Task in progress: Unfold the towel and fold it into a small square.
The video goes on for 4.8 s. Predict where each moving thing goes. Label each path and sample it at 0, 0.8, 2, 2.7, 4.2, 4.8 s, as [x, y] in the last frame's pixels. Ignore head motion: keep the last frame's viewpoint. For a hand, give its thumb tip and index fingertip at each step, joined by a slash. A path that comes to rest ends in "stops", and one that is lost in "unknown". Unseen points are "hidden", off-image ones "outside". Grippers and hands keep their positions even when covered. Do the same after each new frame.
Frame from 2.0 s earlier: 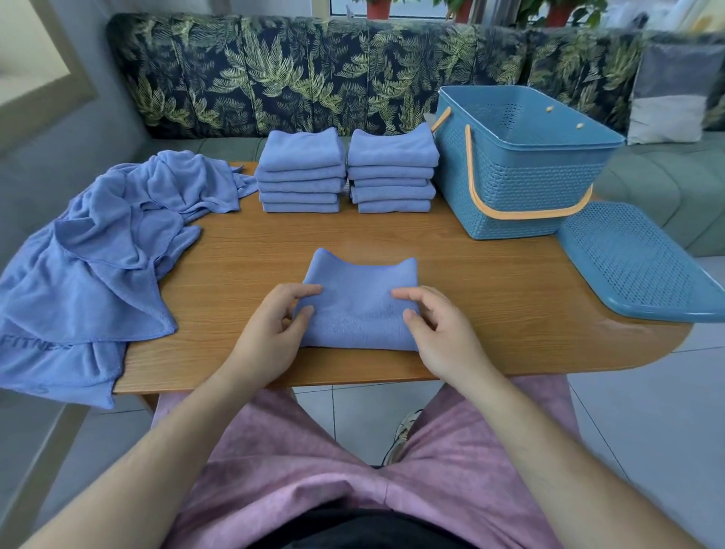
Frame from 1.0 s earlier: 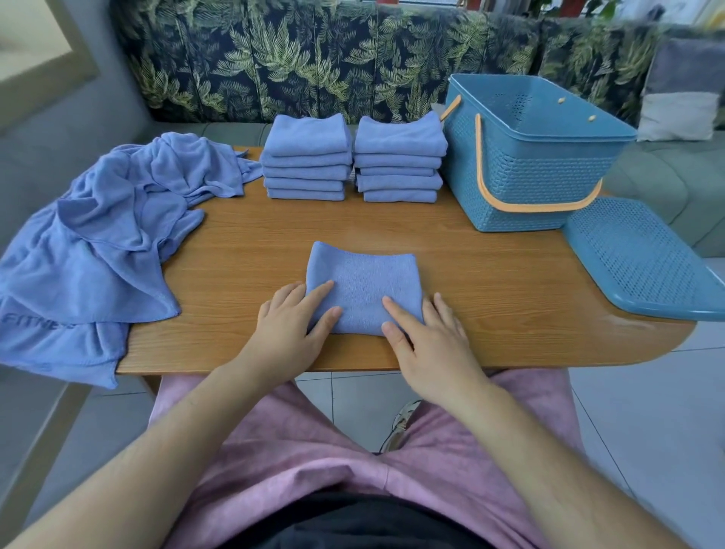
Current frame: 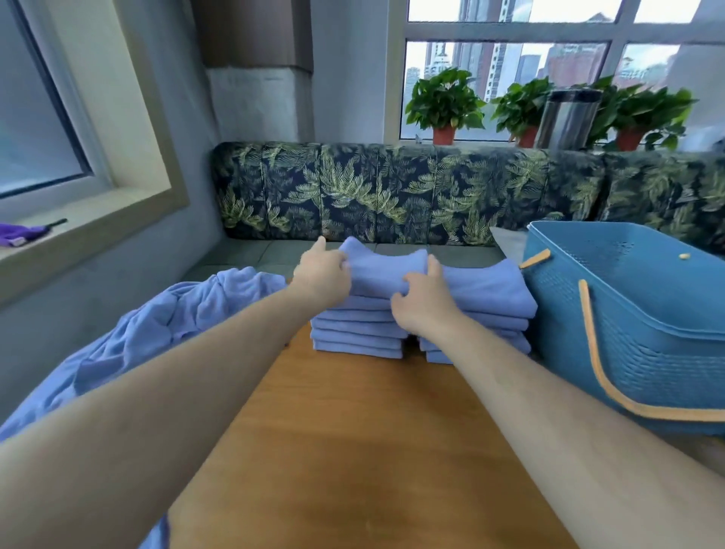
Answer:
blue towel: [215, 297] [215, 297] [261, 383] [331, 517] [388, 537] [408, 386]
left hand: [342, 265]/[342, 268] [298, 303]/[315, 295] [207, 358]/[198, 378] [285, 495]/[273, 513] [289, 472]/[328, 471] [241, 224]/[212, 235]
right hand: [400, 295]/[408, 282] [315, 307]/[308, 283] [253, 399]/[259, 404] [343, 494]/[362, 511] [538, 476]/[521, 488] [641, 209]/[606, 213]

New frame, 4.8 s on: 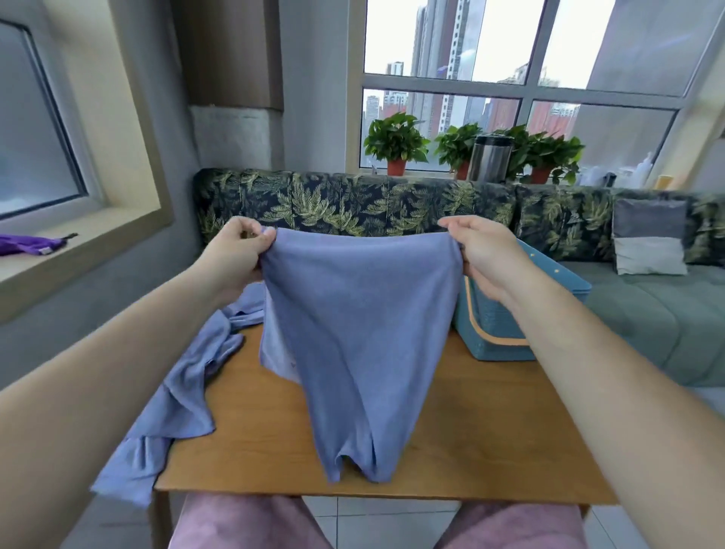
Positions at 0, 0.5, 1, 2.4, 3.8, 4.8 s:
blue towel: [360, 328] [381, 274] [376, 341] [362, 381] [359, 455] [359, 453]
left hand: [272, 230]/[261, 235] [272, 171]/[269, 167] [294, 212]/[292, 189] [281, 395]/[276, 421] [321, 387]/[324, 379] [304, 372]/[303, 375]
right hand: [450, 223]/[435, 225] [474, 208]/[468, 174] [470, 234]/[472, 204] [444, 409]/[440, 424] [420, 396]/[415, 385] [426, 379]/[428, 379]

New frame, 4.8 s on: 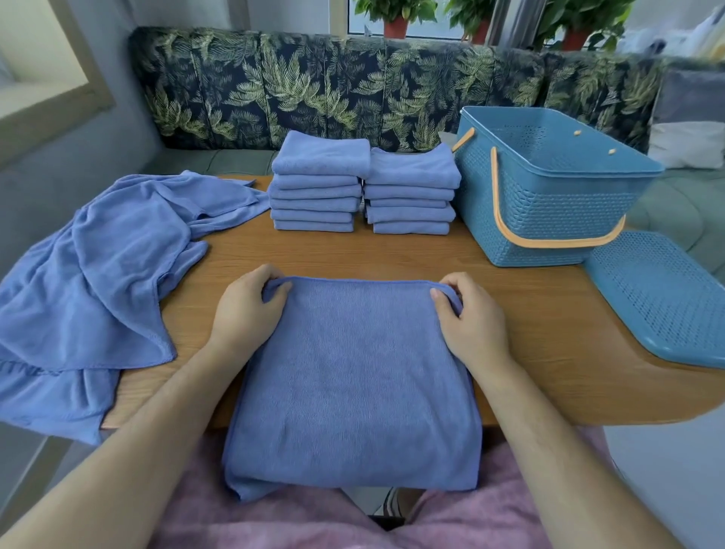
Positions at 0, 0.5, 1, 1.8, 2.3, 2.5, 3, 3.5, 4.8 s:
blue towel: [356, 379] [355, 387] [356, 378] [357, 368] [362, 335] [360, 257] [372, 177] [363, 299] [373, 303]
left hand: [285, 287]/[283, 291] [288, 296]/[286, 300] [283, 283]/[278, 285] [279, 277]/[270, 281] [263, 201]/[257, 208] [249, 106]/[245, 116] [228, 137]/[229, 147] [259, 329]/[259, 337] [296, 254]/[281, 243]
right hand: [438, 292]/[440, 292] [434, 302]/[434, 303] [442, 292]/[441, 294] [440, 287]/[451, 267] [458, 219]/[458, 217] [478, 138]/[481, 133] [507, 177]/[500, 169] [477, 343]/[473, 348] [453, 265]/[460, 265]

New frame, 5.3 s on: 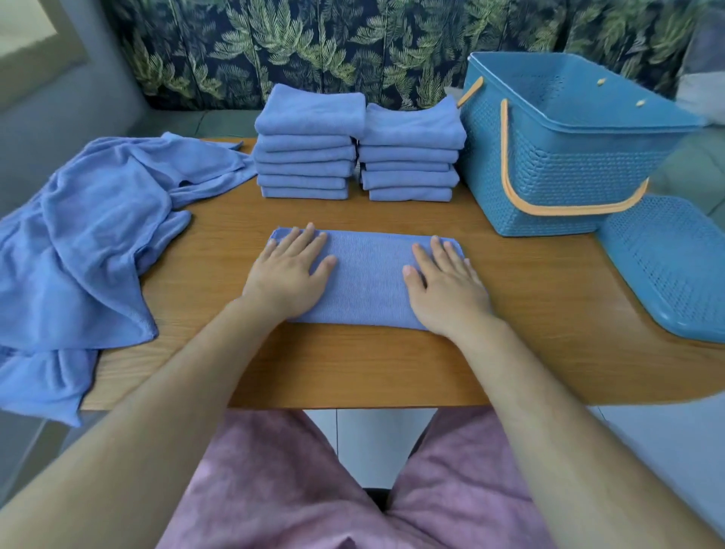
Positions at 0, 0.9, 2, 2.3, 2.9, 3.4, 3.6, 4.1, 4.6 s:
blue towel: [366, 278] [373, 292] [376, 306] [377, 306] [376, 341] [375, 335] [375, 328] [372, 309] [374, 308]
left hand: [331, 257]/[323, 231] [353, 279]/[339, 275] [344, 380]/[344, 370] [322, 429]/[342, 381] [321, 362]/[312, 367] [326, 348]/[322, 325] [319, 323]/[331, 321] [334, 317]/[322, 274] [361, 340]/[361, 299]
right hand: [411, 267]/[419, 243] [413, 286]/[389, 275] [418, 389]/[417, 360] [438, 422]/[422, 373] [447, 374]/[433, 365] [433, 347]/[435, 329] [440, 335]/[428, 326] [417, 324]/[424, 278] [399, 334]/[401, 296]

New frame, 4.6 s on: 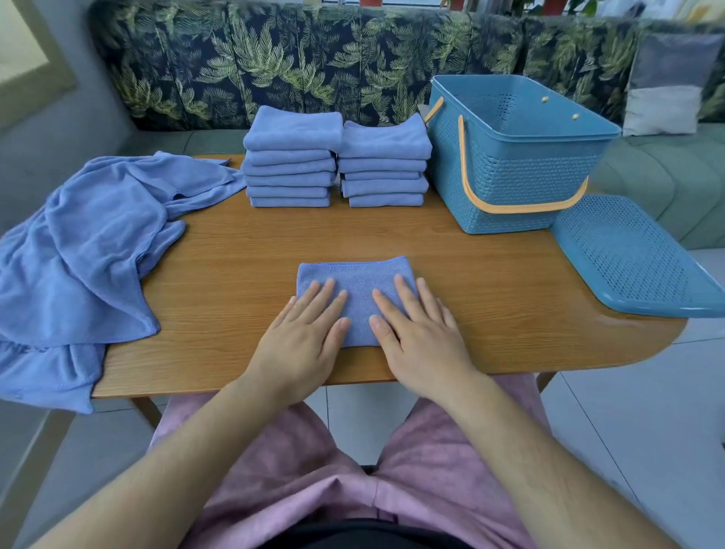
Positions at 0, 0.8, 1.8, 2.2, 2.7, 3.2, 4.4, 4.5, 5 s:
blue towel: [356, 301] [355, 246] [387, 129] stops
blue towel: [91, 248] [91, 248] [91, 248] [91, 248] [91, 248] [161, 271] [182, 266] [184, 266] [184, 260]
left hand: [343, 323]/[342, 291] [333, 266]/[321, 226] [378, 175]/[378, 142] [311, 171]/[317, 137] [118, 234]/[108, 223] [101, 227]/[108, 231] [92, 193]/[99, 196] [84, 190]/[91, 192] [56, 116]/[61, 119]
right hand: [377, 317]/[378, 287] [393, 263]/[393, 226] [392, 167]/[395, 130] [326, 163]/[325, 134] [144, 219]/[134, 200] [150, 213]/[151, 214] [205, 216]/[213, 220] [202, 213]/[209, 217] [171, 222]/[186, 232]

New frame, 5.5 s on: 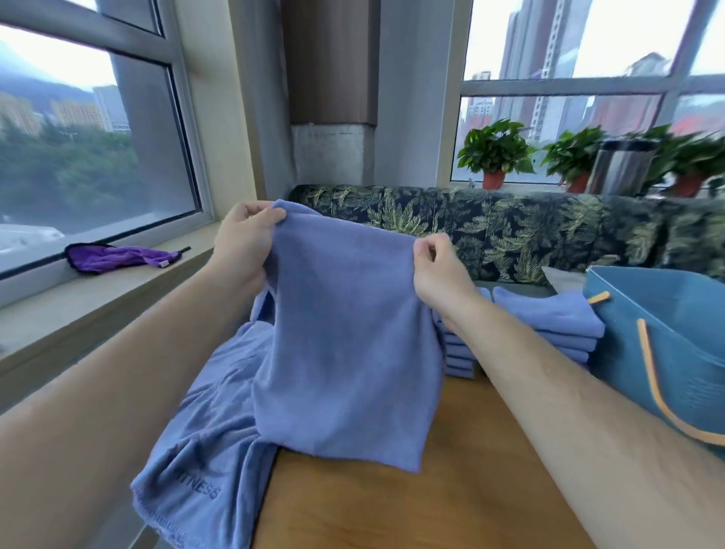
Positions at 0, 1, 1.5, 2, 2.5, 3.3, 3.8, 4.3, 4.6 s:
blue towel: [349, 340] [488, 505] [491, 510] [508, 525] [552, 451] [584, 393] [577, 446] [545, 375] [522, 485]
left hand: [285, 213]/[280, 212] [406, 502]/[399, 502] [413, 510]/[402, 520] [391, 495]/[388, 508] [399, 263]/[394, 280] [452, 224]/[453, 206] [449, 251]/[427, 267] [429, 314]/[425, 323] [431, 505]/[418, 525]
right hand: [423, 239]/[417, 252] outside outside outside outside outside outside [717, 358]/[707, 362] outside

